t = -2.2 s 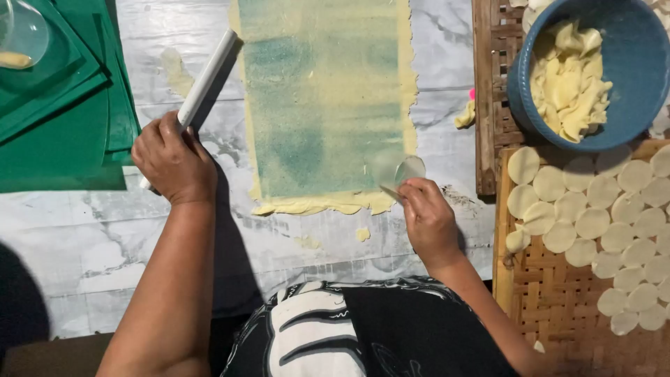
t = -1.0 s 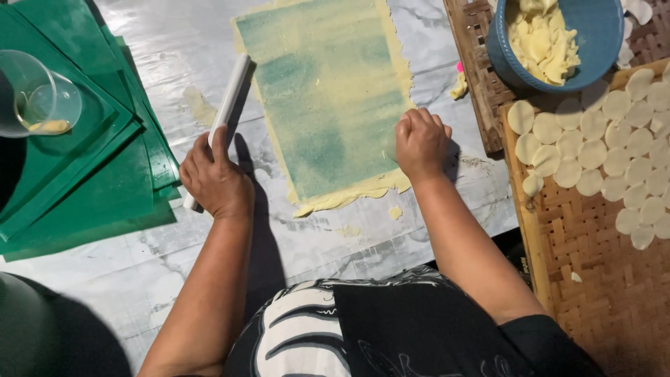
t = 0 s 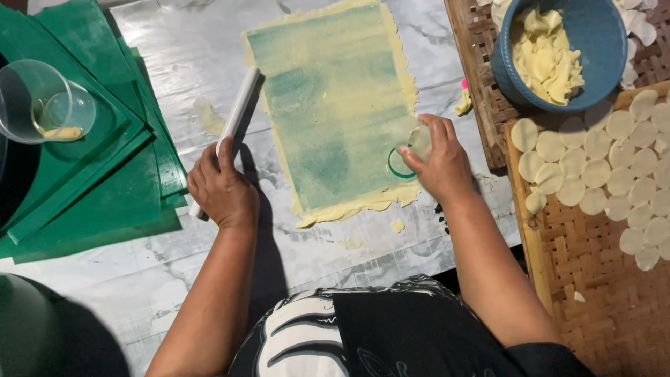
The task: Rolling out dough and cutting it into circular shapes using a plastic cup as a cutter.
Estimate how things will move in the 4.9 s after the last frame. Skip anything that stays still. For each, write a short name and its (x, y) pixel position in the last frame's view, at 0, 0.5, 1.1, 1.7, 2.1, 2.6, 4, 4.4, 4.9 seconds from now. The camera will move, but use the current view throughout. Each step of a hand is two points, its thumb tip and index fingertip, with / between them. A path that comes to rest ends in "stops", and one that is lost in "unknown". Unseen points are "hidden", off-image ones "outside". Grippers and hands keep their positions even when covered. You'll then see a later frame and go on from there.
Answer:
small clear plastic cutter cup: (417, 142) (402, 126) (398, 123) (405, 88) (394, 92) (393, 92) (398, 35) (380, 16) (383, 14)
left hand: (228, 165)/(229, 138) (226, 166)/(227, 137) (225, 165)/(226, 139) (224, 166)/(224, 137) (225, 168)/(226, 139) (226, 171)/(222, 137) (224, 176)/(225, 136) (227, 177)/(228, 137) (229, 178)/(229, 134)
right hand: (402, 151)/(421, 121) (390, 136)/(410, 109) (386, 121)/(403, 107) (392, 83)/(410, 71) (384, 90)/(404, 75) (383, 89)/(402, 74) (389, 3)/(400, 12) outside outside

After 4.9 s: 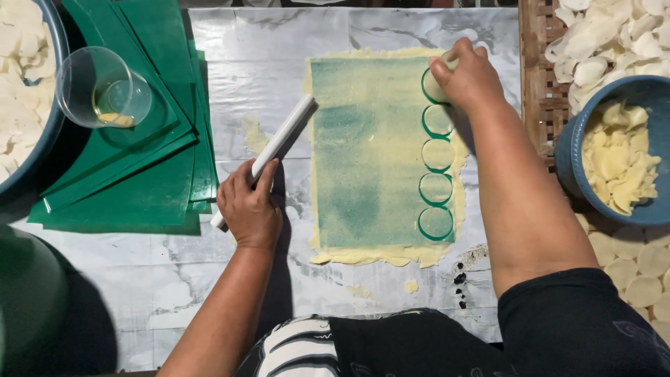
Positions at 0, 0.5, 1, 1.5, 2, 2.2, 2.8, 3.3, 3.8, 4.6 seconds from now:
small clear plastic cutter cup: (442, 75) (411, 73) (403, 70) (416, 111) (402, 109) (405, 110) (415, 149) (408, 150) (419, 195) (405, 181)
left hand: (264, 198)/(274, 160) (263, 194)/(274, 161) (263, 197)/(272, 161) (262, 182)/(275, 162) stops
right hand: (433, 59)/(450, 62) (400, 53)/(417, 52) (394, 48)/(412, 50) (408, 94)/(421, 85) (391, 102)/(409, 94) (394, 103)/(410, 92) (399, 147)/(416, 134) (397, 144)/(413, 132) (413, 184)/(422, 168) (396, 175)/(409, 163)

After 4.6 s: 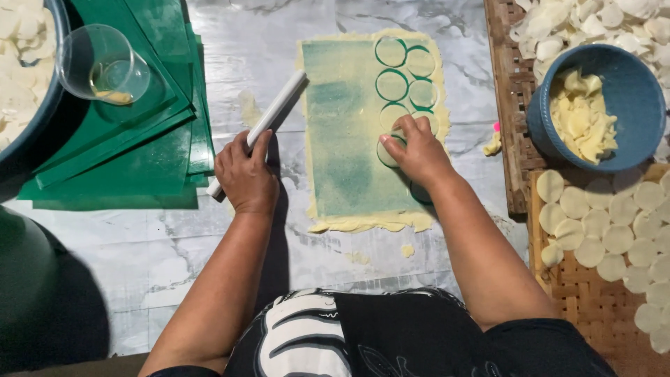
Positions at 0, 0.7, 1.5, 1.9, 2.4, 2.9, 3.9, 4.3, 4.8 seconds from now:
small clear plastic cutter cup: (393, 147) (396, 179) (377, 192) (360, 196) (356, 193) (383, 168) (364, 159) (384, 141) (363, 129)
right hand: (385, 141)/(396, 130) (382, 180)/(394, 167) (371, 199)/(380, 173) (347, 205)/(359, 181) (344, 204)/(353, 182) (362, 174)/(372, 145) (354, 163)/(358, 140) (364, 148)/(371, 118) (349, 134)/(359, 115)

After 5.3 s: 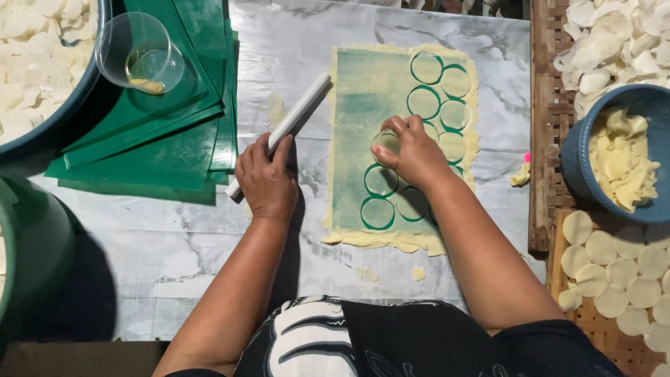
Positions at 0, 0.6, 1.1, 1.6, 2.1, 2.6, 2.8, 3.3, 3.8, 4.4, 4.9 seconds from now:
small clear plastic cutter cup: (387, 145) (405, 115) (388, 112) (394, 98) (400, 73) (397, 77) (396, 77) (368, 53) (362, 51) (374, 88) (356, 87)
right hand: (374, 150)/(385, 132) (391, 125)/(402, 97) (375, 120)/(382, 99) (384, 100)/(390, 85) (386, 73)/(395, 56) (385, 76)/(392, 62) (384, 78)/(394, 63) (354, 44)/(365, 33) (351, 42)/(362, 34) (362, 77)/(365, 59) (342, 92)/(352, 76)

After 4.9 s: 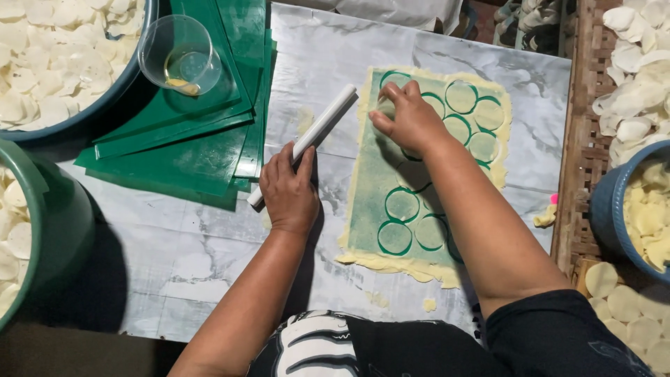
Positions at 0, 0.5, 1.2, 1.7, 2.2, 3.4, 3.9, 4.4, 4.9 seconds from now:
small clear plastic cutter cup: (386, 113) (386, 119) (379, 152) (377, 155) (384, 205) (375, 226) (360, 236) (358, 233) (401, 229)
right hand: (372, 117)/(384, 102) (376, 116)/(385, 101) (365, 157)/(376, 143) (364, 153)/(376, 139) (371, 201)/(379, 176) (366, 232)/(372, 203) (347, 240)/(354, 217) (346, 237)/(353, 218) (400, 222)/(403, 199)

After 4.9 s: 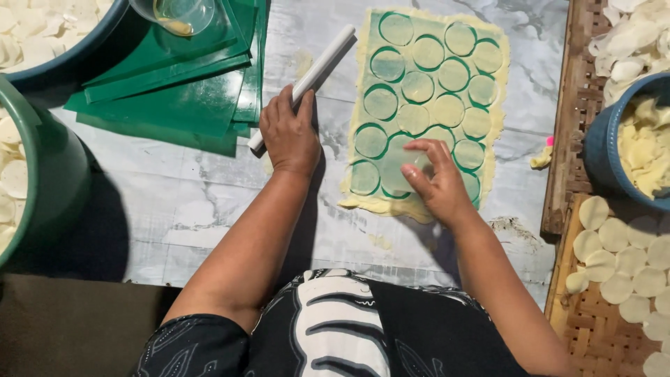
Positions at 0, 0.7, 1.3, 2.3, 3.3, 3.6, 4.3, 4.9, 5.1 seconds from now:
small clear plastic cutter cup: (406, 168) (366, 177) (361, 175) (378, 174) (523, 216) stops
strip of yellow dough trimming: hidden hidden hidden hidden (356, 201) (352, 213) (389, 208) (398, 227) (396, 229)
left hand: (304, 112)/(311, 93) (302, 110)/(309, 91) (301, 110)/(308, 90) (304, 111)/(311, 90) (334, 200)/(330, 197) (347, 221)/(346, 217) stops
right hand: (402, 167)/(405, 145) (361, 190)/(369, 160) (354, 188)/(364, 157) (365, 179)/(376, 154) (368, 219)/(368, 211) (351, 214)/(351, 210) (390, 212)/(396, 208) (403, 227)/(407, 222) (383, 244)/(395, 227)

